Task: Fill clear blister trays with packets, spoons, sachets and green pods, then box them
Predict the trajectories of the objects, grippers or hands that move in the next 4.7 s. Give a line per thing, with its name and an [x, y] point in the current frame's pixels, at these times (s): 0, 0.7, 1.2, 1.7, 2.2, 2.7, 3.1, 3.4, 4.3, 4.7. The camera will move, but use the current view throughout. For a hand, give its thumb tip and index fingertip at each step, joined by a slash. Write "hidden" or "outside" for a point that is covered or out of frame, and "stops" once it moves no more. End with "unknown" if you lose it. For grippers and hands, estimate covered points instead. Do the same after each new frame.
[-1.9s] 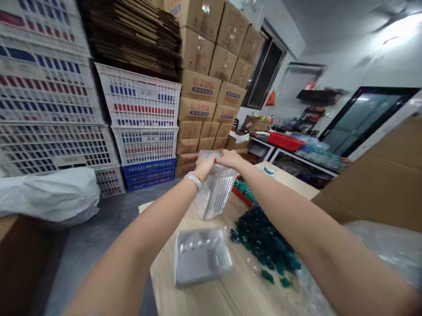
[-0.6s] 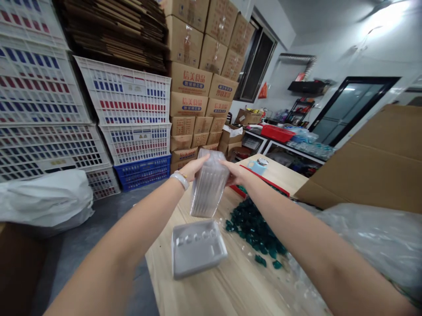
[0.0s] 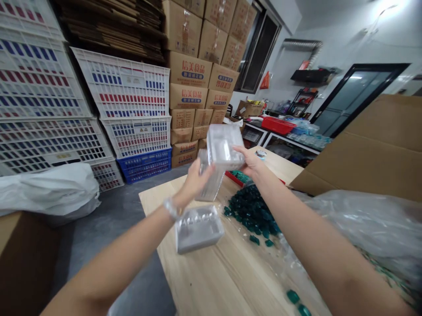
short stack of clear blister trays: [226, 146] outside hidden hidden hidden hidden hidden hidden hidden hidden
left hand: [214, 172]/[213, 165] [264, 294]/[249, 248] unknown
right hand: [234, 148]/[232, 147] outside unknown

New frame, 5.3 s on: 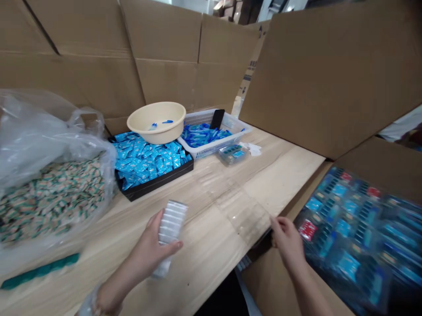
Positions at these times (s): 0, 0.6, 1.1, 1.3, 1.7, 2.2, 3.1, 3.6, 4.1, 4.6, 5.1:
short stack of clear blister trays: [170, 230] [161, 236] [114, 267] [128, 256] [126, 257] [107, 295] outside [128, 307] outside outside outside
clear blister tray: [246, 235] [251, 225] stops
clear blister tray: hidden [178, 227] [181, 198] stops
clear blister tray: hidden hidden hidden hidden [145, 247] [192, 224] stops
clear blister tray: hidden hidden hidden hidden hidden hidden [209, 304] [215, 257] stops
clear blister tray: hidden hidden hidden hidden hidden hidden hidden hidden [140, 283] [161, 234] [154, 213]
left hand: [182, 239]/[172, 209] [166, 243]/[161, 214] [127, 272]/[117, 235] [138, 267]/[130, 231] [136, 269]/[129, 231] [122, 303]/[116, 252] outside/[87, 291] [142, 312]/[145, 258] outside/[103, 286] outside outside/[42, 305]

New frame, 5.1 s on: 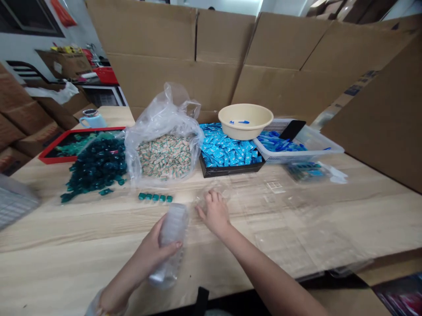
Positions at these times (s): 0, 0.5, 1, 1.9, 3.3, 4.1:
short stack of clear blister trays: [171, 241] [159, 255] [176, 251] [69, 248] hidden hidden
clear blister tray: [211, 193] [212, 185] [208, 190] stops
clear blister tray: hidden hidden [185, 250] [215, 246] [209, 221] [209, 221]
left hand: [180, 239]/[171, 212] [156, 237]/[153, 224] [185, 262]/[174, 221] [77, 267]/[56, 232] [257, 278]/[276, 252] [237, 145]/[236, 147]
right hand: [198, 205]/[203, 196] [201, 198]/[201, 202] [190, 237]/[196, 235] [237, 251]/[240, 254] [282, 206]/[287, 196] [276, 144]/[274, 144]

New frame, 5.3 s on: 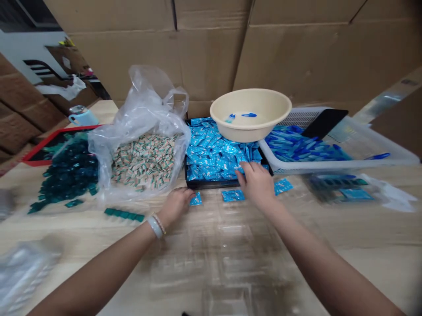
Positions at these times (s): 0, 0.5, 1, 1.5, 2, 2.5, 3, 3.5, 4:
blue packet: [195, 199] [186, 199] stops
blue packet: hidden hidden hidden [248, 241] [231, 234] [235, 233] stops
blue packet: hidden hidden hidden hidden hidden [237, 299] [228, 303] stops
blue packet: hidden hidden hidden hidden hidden hidden [350, 313] [291, 289] [298, 292]
left hand: [195, 196]/[194, 199] [205, 177]/[203, 165] [197, 149]/[197, 152] [173, 240]/[180, 230] [172, 249]/[188, 235] [194, 224]/[193, 223] [234, 256]/[235, 247] [237, 240]/[236, 241] [293, 214]/[294, 206]
right hand: [235, 176]/[237, 166] [232, 159]/[232, 159] unknown

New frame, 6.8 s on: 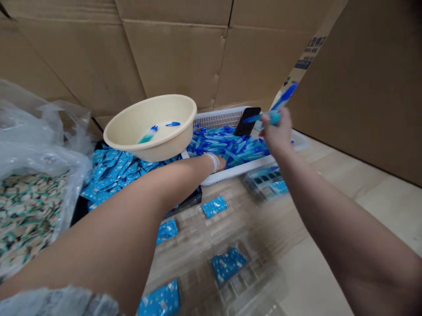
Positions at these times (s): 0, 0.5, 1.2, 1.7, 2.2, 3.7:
blue-teal plastic spoon: hidden [225, 212] [230, 231] [233, 227] stops
blue-teal plastic spoon: hidden [249, 249] [247, 250] [274, 292] [256, 290] [256, 290]
blue-teal plastic spoon: hidden [202, 170] [182, 252] [177, 255] [172, 259] [172, 259]
right hand: [263, 117]/[268, 117] [247, 225]/[243, 224] [252, 232]/[245, 229] [287, 287]/[288, 283] [281, 274]/[272, 266] outside

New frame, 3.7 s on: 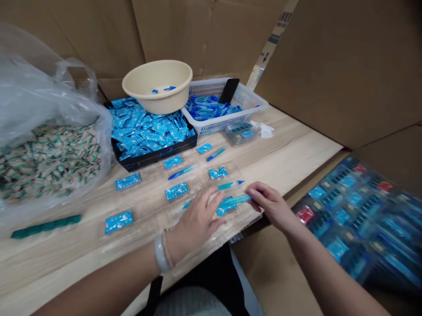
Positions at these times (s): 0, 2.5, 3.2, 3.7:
blue-teal plastic spoon: [237, 200] hidden hidden [200, 239]
blue-teal plastic spoon: hidden hidden [161, 167] [130, 197]
bunch of blue-teal spoons: hidden hidden [156, 132] [147, 190]
left hand: [224, 226]/[226, 201] [152, 136]/[159, 137] [155, 173]/[163, 164] [114, 203]/[122, 191]
right hand: [246, 192]/[245, 196] [202, 114]/[205, 117] [149, 106]/[149, 124] [136, 209]/[135, 206]

